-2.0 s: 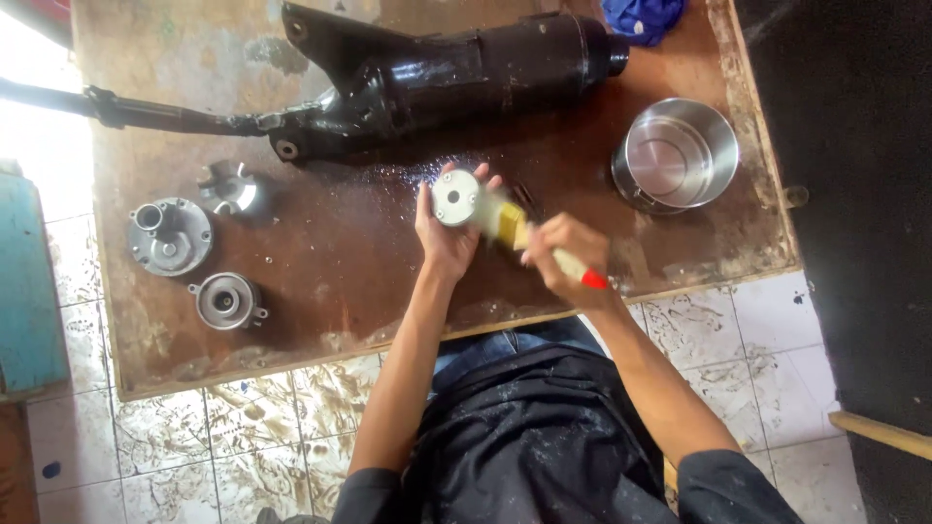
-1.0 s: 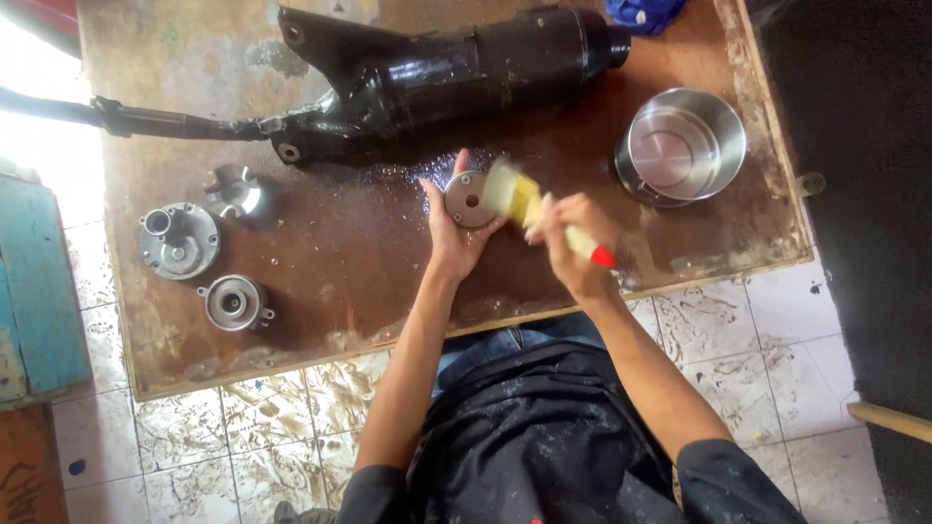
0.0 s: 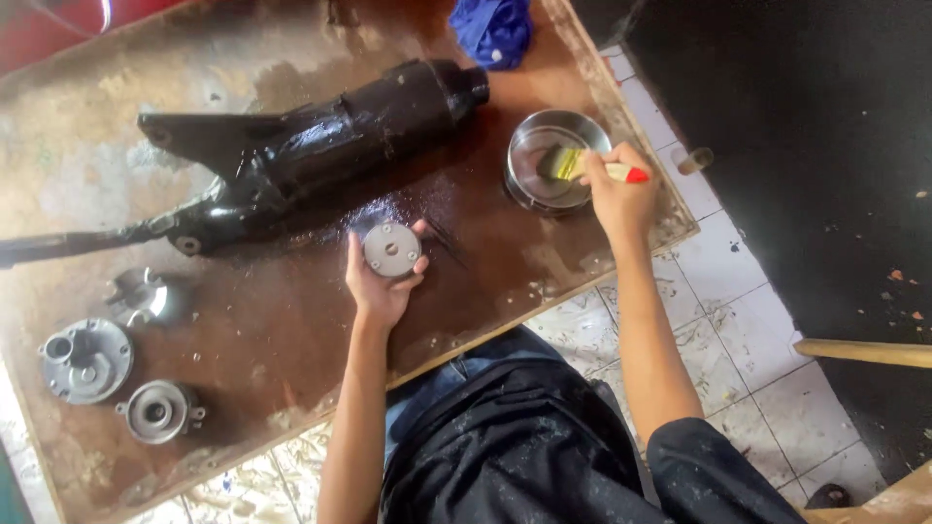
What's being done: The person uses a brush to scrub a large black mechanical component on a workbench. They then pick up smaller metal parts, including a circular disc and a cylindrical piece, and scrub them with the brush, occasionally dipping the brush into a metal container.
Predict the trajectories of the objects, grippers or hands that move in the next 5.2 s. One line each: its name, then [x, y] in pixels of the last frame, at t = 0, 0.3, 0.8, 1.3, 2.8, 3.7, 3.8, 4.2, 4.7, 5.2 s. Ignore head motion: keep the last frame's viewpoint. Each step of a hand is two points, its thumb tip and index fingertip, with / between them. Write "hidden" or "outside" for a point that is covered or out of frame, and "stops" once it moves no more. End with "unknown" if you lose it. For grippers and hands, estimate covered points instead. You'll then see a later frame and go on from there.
paintbrush with red-tipped handle: [588, 167] [506, 193] [435, 243] [443, 238] [437, 242] [437, 239] [430, 274] [456, 239] [474, 253] [434, 265]
flat metal disc with center hole: [392, 249] [373, 258] [354, 266] [357, 267] [363, 265] [363, 266] [356, 269] [363, 260] [354, 262] [356, 273]
left hand: [349, 232]/[396, 226] [360, 235]/[394, 217] [356, 232]/[386, 204] [361, 232]/[388, 204] [365, 232]/[391, 203] [361, 231]/[385, 202] stops
right hand: [589, 155]/[600, 175] [515, 183]/[524, 201] [429, 247]/[436, 258] [431, 242]/[437, 253] [428, 244]/[434, 255] [437, 237]/[446, 246] [431, 256]/[440, 265] [452, 238]/[459, 250] [468, 250]/[475, 260] [430, 257]/[437, 269]

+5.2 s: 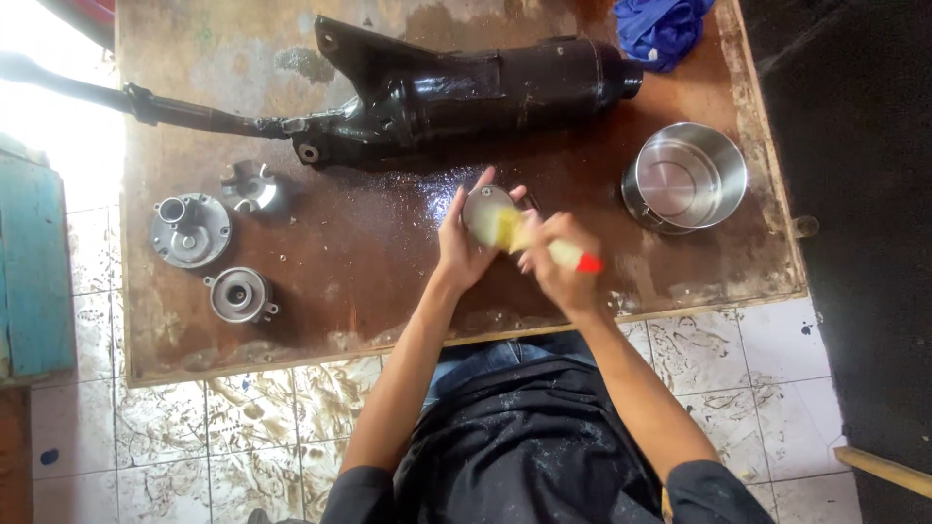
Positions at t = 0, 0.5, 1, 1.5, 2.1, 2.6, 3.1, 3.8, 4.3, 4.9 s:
paintbrush with red-tipped handle: [530, 237] [522, 247] [509, 184] [394, 186] [279, 230] [251, 265] [311, 238] [764, 194] [751, 186] [540, 233]
flat metal disc with center hole: [488, 213] [484, 211] [435, 206] [322, 196] [339, 196] stops
round metal housing with two tabs: [239, 295] [239, 295] [239, 295] [239, 295] [239, 295] [237, 296] [296, 269] [494, 221] [490, 211] [487, 213]
left hand: [459, 186]/[491, 166] [464, 188]/[488, 167] [423, 183]/[429, 197] [323, 174]/[327, 177] [259, 254]/[248, 235] [226, 296]/[199, 295] [276, 251]/[290, 229] [463, 190]/[503, 171] [458, 182]/[501, 164] [459, 186]/[496, 164]
right hand: [529, 228]/[531, 242] [528, 228]/[532, 242] [491, 180]/[516, 187] [340, 174]/[370, 176] [290, 232]/[293, 216] [229, 277]/[266, 262] [265, 240]/[309, 249] [774, 165]/[773, 187] [776, 174]/[765, 189] [550, 229]/[552, 240]

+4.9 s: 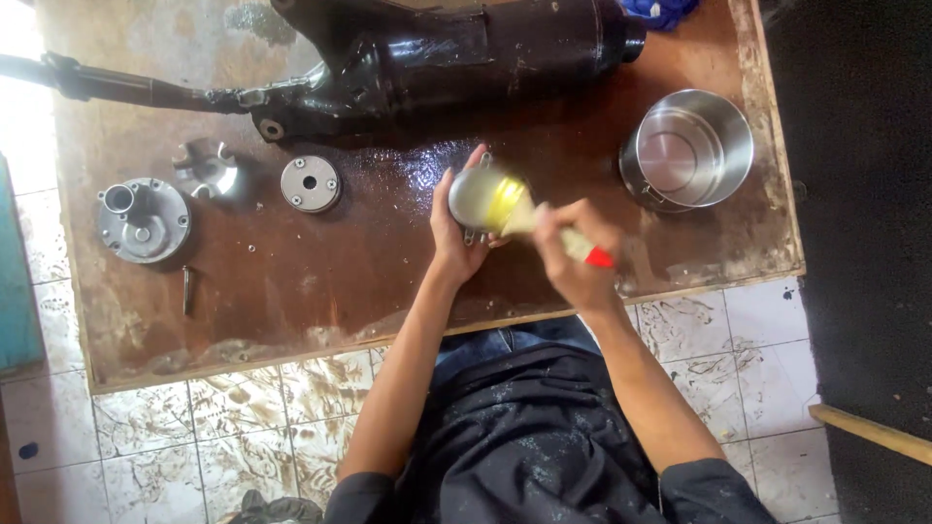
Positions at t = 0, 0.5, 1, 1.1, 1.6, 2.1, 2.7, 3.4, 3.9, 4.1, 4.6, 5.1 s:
paintbrush with red-tipped handle: [533, 221] [545, 207] [544, 209] [526, 244] [539, 253] [563, 238] [575, 216] [553, 224] [536, 236] [518, 250] [523, 254] [531, 243]
round metal housing with two tabs: [476, 198] [487, 202] [493, 210] [492, 209] [480, 199] [464, 202] [473, 194] [486, 204] [493, 205] [493, 205] [491, 196] [480, 195]
left hand: [446, 171]/[483, 145] [453, 174]/[492, 148] [464, 184]/[496, 155] [462, 187]/[491, 155] [442, 172]/[481, 144] [435, 178]/[469, 150] [440, 171]/[471, 146] [445, 171]/[482, 146] [448, 172]/[483, 142] [453, 177]/[490, 147] [456, 175]/[482, 142] [447, 172]/[486, 151]
right hand: [543, 217]/[546, 228] [553, 203]/[560, 219] [550, 202]/[554, 220] [539, 217]/[544, 232] [554, 223]/[562, 239] [573, 219]/[574, 233] [568, 216]/[571, 234] [548, 214]/[552, 228] [535, 215]/[541, 232] [524, 227]/[528, 246] [534, 233]/[539, 250] [544, 220]/[548, 238]

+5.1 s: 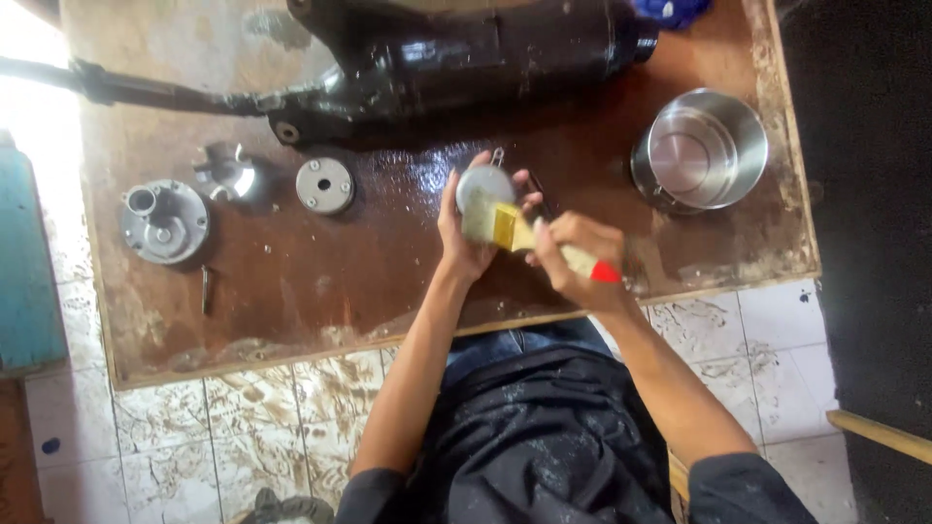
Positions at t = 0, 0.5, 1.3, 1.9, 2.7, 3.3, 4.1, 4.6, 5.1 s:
paintbrush with red-tipped handle: [536, 240] [551, 220] [521, 266] [575, 205] [580, 199] [544, 244] [539, 239] [548, 233] [554, 229]
round metal housing with two tabs: [485, 194] [461, 185] [490, 201] [478, 217] [508, 217] [485, 213] [486, 213] [488, 206] [494, 209]
left hand: [453, 171]/[491, 150] [428, 174]/[465, 152] [451, 171]/[485, 151] [447, 185]/[477, 159] [458, 197]/[505, 174] [446, 195]/[489, 162] [455, 204]/[495, 182] [447, 210]/[491, 173] [466, 195]/[497, 164]
right hand: [548, 217]/[553, 235] [559, 206]/[561, 225] [533, 247]/[541, 259] [563, 212]/[570, 223] [576, 198]/[581, 224] [553, 223]/[560, 245] [549, 224]/[554, 241] [552, 227]/[558, 244] [560, 228]/[565, 245]

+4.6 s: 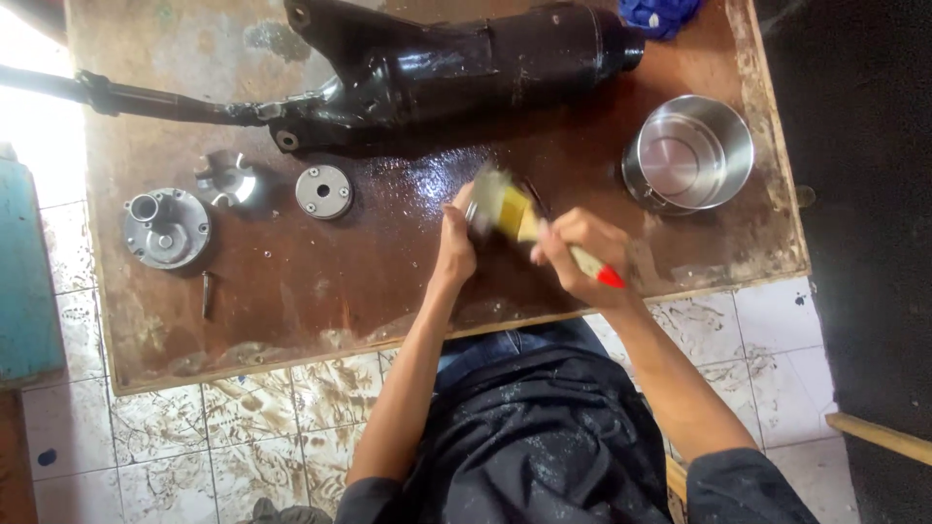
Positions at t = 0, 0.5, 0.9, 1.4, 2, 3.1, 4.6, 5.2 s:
paintbrush with red-tipped handle: [542, 231] [549, 228] [549, 237] [540, 257] [753, 176] [535, 236] [529, 236] [537, 230]
round metal housing with two tabs: [485, 208] [490, 210] [486, 199] [476, 200] [454, 190] [480, 201] [487, 201] [479, 202]
left hand: [444, 212]/[487, 176] [463, 196]/[492, 167] [462, 185]/[478, 147] [441, 185]/[474, 162] [403, 172]/[452, 151] [443, 182]/[469, 157] stops
right hand: [546, 226]/[552, 242] [554, 227]/[559, 243] [552, 232]/[559, 247] [545, 255]/[552, 263] [774, 148]/[770, 172] [545, 223]/[547, 234] [529, 223]/[536, 241] [543, 218]/[543, 234]

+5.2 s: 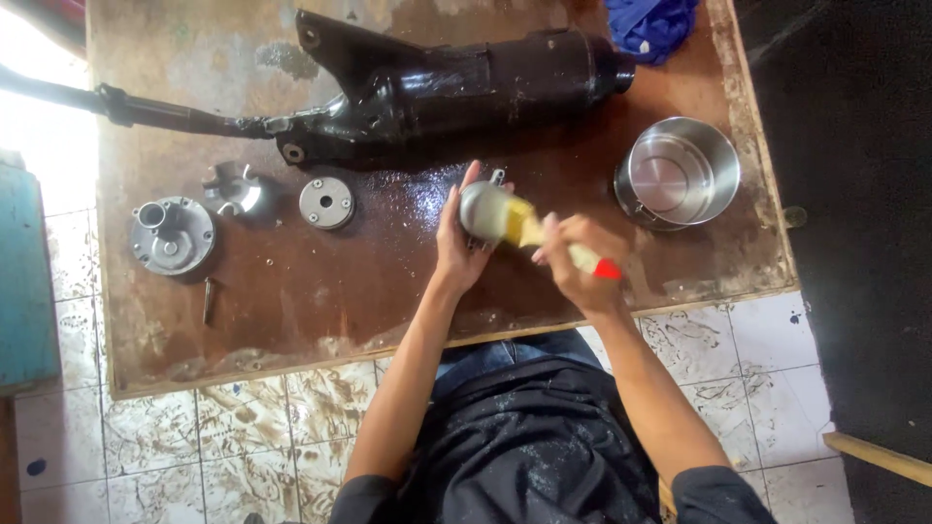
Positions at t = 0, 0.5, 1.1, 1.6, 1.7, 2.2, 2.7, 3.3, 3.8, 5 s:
paintbrush with red-tipped handle: [542, 237] [535, 255] [565, 235] [540, 244] [567, 225] [536, 250] [643, 206] [729, 176] [528, 243] [563, 218]
round metal housing with two tabs: [485, 210] [478, 209] [471, 208] [478, 219] [464, 213] [486, 201] [489, 211] [485, 209] [489, 205] [492, 210]
left hand: [453, 185]/[476, 160] [433, 187]/[469, 162] [444, 188]/[467, 178] [463, 188]/[482, 181] [453, 193]/[473, 188] [445, 189]/[501, 184] [466, 188]/[493, 166] [450, 183]/[485, 175] [458, 183]/[485, 162] [461, 187]/[489, 165]
right hand: [548, 225]/[548, 241] [539, 248]/[540, 262] [577, 226]/[573, 245] [556, 241]/[561, 250] [587, 219]/[589, 237] [539, 243]/[540, 260] [664, 195]/[658, 216] [750, 162]/[740, 180] [542, 220]/[544, 235] [549, 222]/[553, 236]

